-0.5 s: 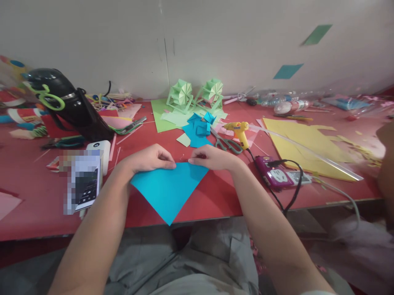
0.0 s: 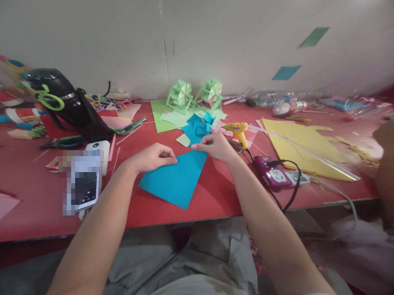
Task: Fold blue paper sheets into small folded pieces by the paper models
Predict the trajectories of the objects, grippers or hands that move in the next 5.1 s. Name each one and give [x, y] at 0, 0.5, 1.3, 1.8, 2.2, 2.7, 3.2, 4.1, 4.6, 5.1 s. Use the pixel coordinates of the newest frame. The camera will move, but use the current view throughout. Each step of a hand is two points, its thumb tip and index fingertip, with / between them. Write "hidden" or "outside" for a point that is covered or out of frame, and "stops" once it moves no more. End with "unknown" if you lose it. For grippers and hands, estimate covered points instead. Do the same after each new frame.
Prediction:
large blue paper sheet: [178, 179] [178, 184] [175, 182] [173, 186] [171, 187] [173, 184] [176, 175] [191, 155] [183, 149] [182, 159]
left hand: [181, 162]/[174, 165] [183, 167]/[175, 169] [188, 155]/[183, 159] [189, 151]/[187, 153] [188, 150]/[187, 151] [183, 149]/[183, 151] [178, 152]/[178, 154] [169, 152]/[167, 156] [171, 147]/[173, 135] [172, 147]/[172, 152]
right hand: [190, 147]/[202, 151] [189, 148]/[201, 151] [189, 144]/[193, 147] [188, 143]/[191, 148] [185, 146]/[187, 149] [187, 142]/[189, 146] [195, 136]/[196, 138] [215, 120]/[215, 125] [204, 126]/[207, 132] [208, 130]/[205, 129]

